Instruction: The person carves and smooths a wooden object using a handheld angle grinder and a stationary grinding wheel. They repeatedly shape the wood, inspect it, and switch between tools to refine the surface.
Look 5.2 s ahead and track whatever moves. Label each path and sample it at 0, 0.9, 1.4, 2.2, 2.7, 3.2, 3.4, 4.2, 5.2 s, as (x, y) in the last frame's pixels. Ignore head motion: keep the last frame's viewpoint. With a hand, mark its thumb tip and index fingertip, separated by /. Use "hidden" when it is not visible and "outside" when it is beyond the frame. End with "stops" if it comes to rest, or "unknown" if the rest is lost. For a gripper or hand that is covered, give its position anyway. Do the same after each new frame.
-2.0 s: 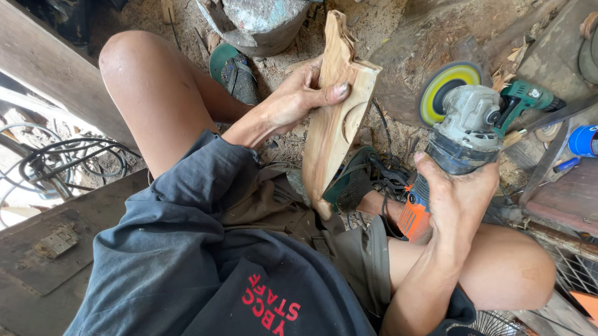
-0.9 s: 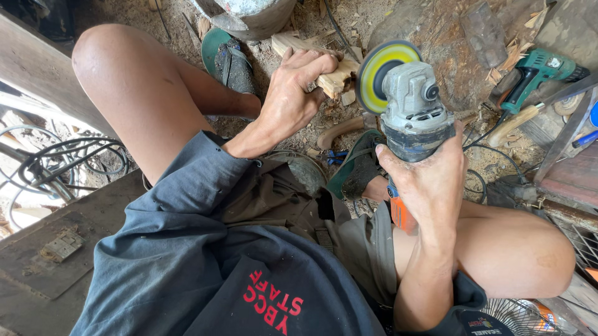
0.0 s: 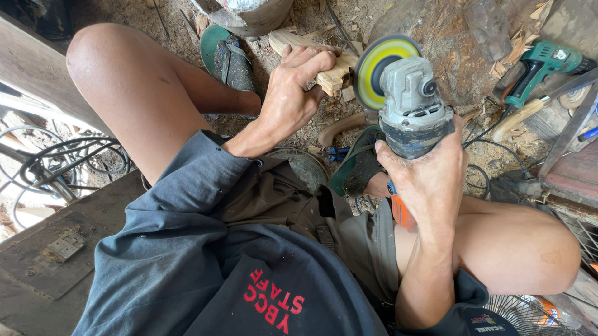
carved wooden sheath: (327, 70) (316, 51) (321, 94) (307, 90) (309, 89) (326, 60) (329, 65) (326, 70) (326, 72)
orange and gray angle grinder: (412, 132) (465, 126) (452, 125) (450, 125) (449, 126) (438, 128) (433, 131) (421, 131) (412, 129)
left hand: (322, 86)/(331, 68) (330, 72)/(326, 27) (319, 81)/(339, 42) (332, 57)/(328, 38) (334, 57)/(327, 31) (336, 87)/(334, 58) (338, 90)/(332, 68) (325, 84)/(331, 68) (330, 85)/(335, 70)
right hand: (379, 144)/(422, 115) (423, 130)/(465, 107) (411, 134)/(453, 104) (412, 135)/(452, 106) (412, 134)/(450, 106) (404, 144)/(430, 110) (401, 150)/(422, 115) (389, 148)/(423, 112) (380, 148)/(417, 111)

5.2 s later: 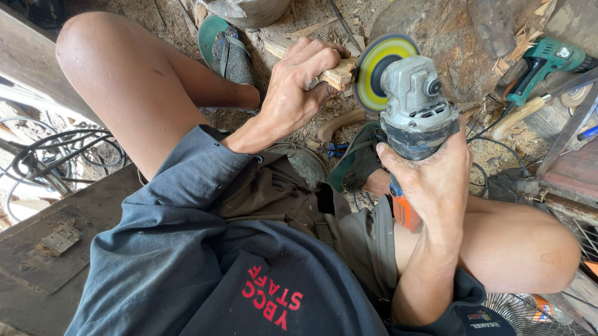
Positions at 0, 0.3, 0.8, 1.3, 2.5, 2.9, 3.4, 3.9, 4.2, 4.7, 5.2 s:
carved wooden sheath: (329, 69) (331, 67) (333, 69) (345, 72) (371, 90) (361, 94) (354, 96) (354, 98) stops
orange and gray angle grinder: (415, 130) (424, 130) (425, 129) (457, 128) (509, 123) (489, 124) (473, 123) (468, 122) (471, 123) (474, 121) (477, 121)
left hand: (332, 83)/(338, 67) (326, 83)/(336, 68) (323, 82)/(339, 70) (351, 97)/(360, 72) (424, 36)/(433, 51) (405, 57)/(408, 73) (406, 54)/(410, 62) (406, 55)/(414, 65) (405, 58)/(410, 67) (410, 57)/(416, 67) (408, 56)/(415, 69)
right hand: (382, 148)/(421, 111) (390, 145)/(430, 111) (388, 143)/(427, 107) (414, 139)/(460, 110) (461, 129)/(527, 116) (449, 131)/(508, 121) (436, 128)/(494, 119) (433, 131)/(487, 119) (436, 131)/(491, 121) stops

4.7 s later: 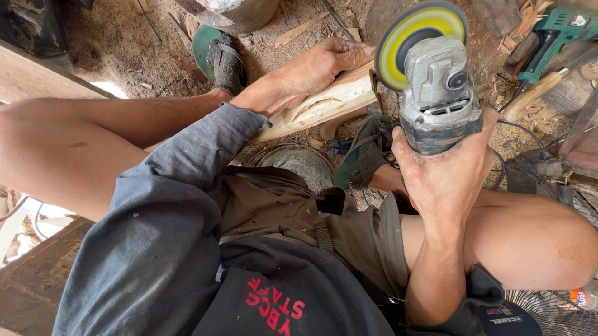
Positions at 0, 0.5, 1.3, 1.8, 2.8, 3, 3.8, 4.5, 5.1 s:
left hand: (368, 53)/(379, 61) (366, 52)/(379, 63) (366, 55)/(374, 69) (364, 50)/(378, 58) (364, 56)/(373, 72) (366, 54)/(376, 69) (355, 59)/(364, 65) (357, 67)/(367, 77) (356, 67)/(365, 75)

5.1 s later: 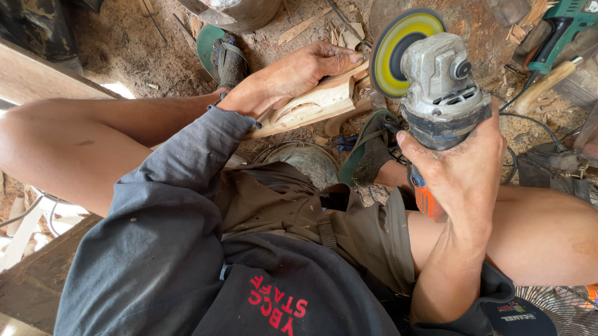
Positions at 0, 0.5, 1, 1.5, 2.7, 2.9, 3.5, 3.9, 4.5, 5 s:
orange and gray angle grinder: (441, 115) (462, 110) (447, 112) (444, 111) (442, 116) (442, 115) (447, 115) (443, 112) (472, 112) (444, 110)
right hand: (400, 137)/(449, 103) (417, 129)/(473, 94) (405, 129)/(460, 99) (401, 129)/(455, 94) (401, 138)/(452, 104) (402, 139)/(452, 105) (404, 136)/(457, 97) (406, 134)/(460, 100) (426, 128)/(476, 90) (403, 133)/(455, 99)

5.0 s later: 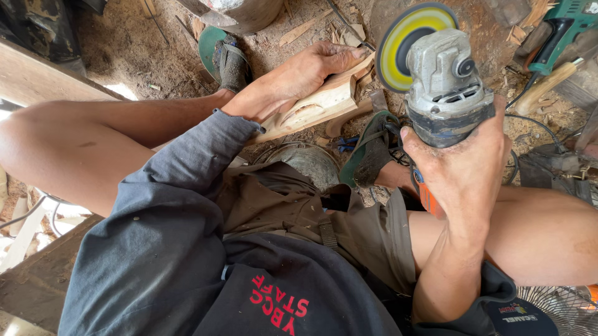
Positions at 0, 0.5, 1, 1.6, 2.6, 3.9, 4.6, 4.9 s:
carved wooden sheath: (315, 105) (316, 108) (315, 108) (378, 76) (374, 33) (377, 40) (376, 35) (365, 38)
orange and gray angle grinder: (446, 112) (447, 112) (446, 112) (522, 111) (466, 126) (447, 129) (412, 136) (430, 135)
left hand: (356, 58)/(367, 72) (354, 62)/(366, 70) (353, 60)/(367, 68) (407, 15)/(402, 27) (341, 40)/(344, 26) (367, 14)/(389, 15) (362, 10)/outside (352, 16)/(369, 47)
right hand: (405, 134)/(457, 101) (410, 131)/(464, 105) (406, 134)/(461, 105) (475, 114)/(544, 81) (421, 139)/(471, 103) (403, 143)/(457, 114) (376, 153)/(427, 115) (386, 148)/(438, 123)

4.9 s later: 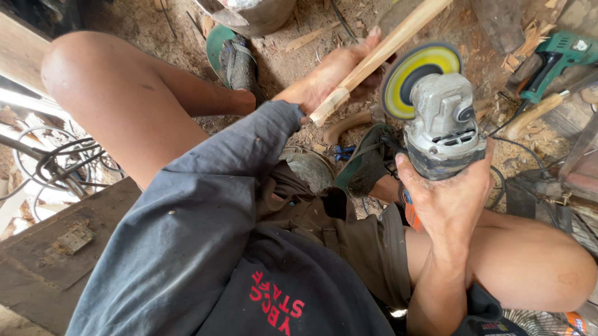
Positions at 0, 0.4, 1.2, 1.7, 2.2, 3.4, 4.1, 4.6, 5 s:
carved wooden sheath: (388, 49) (402, 41) (417, 49) (439, 13) outside (520, 1) (552, 21) (555, 29) outside
orange and gray angle grinder: (442, 146) (421, 143) (483, 139) outside outside outside (581, 177) (492, 206) (481, 206)
left hand: (377, 26)/(389, 58) (389, 33)/(403, 65) (399, 36)/(404, 72) (429, 15)/(414, 9) (444, 31)/(419, 5) (511, 155)/(568, 118) (478, 73)/(499, 30) (476, 72)/(520, 16) outside
right hand: (398, 154)/(450, 135) (386, 156)/(438, 126) (435, 146)/(503, 118) outside outside outside (562, 174)/(574, 177) (483, 202)/(483, 204) (471, 201)/(470, 204)

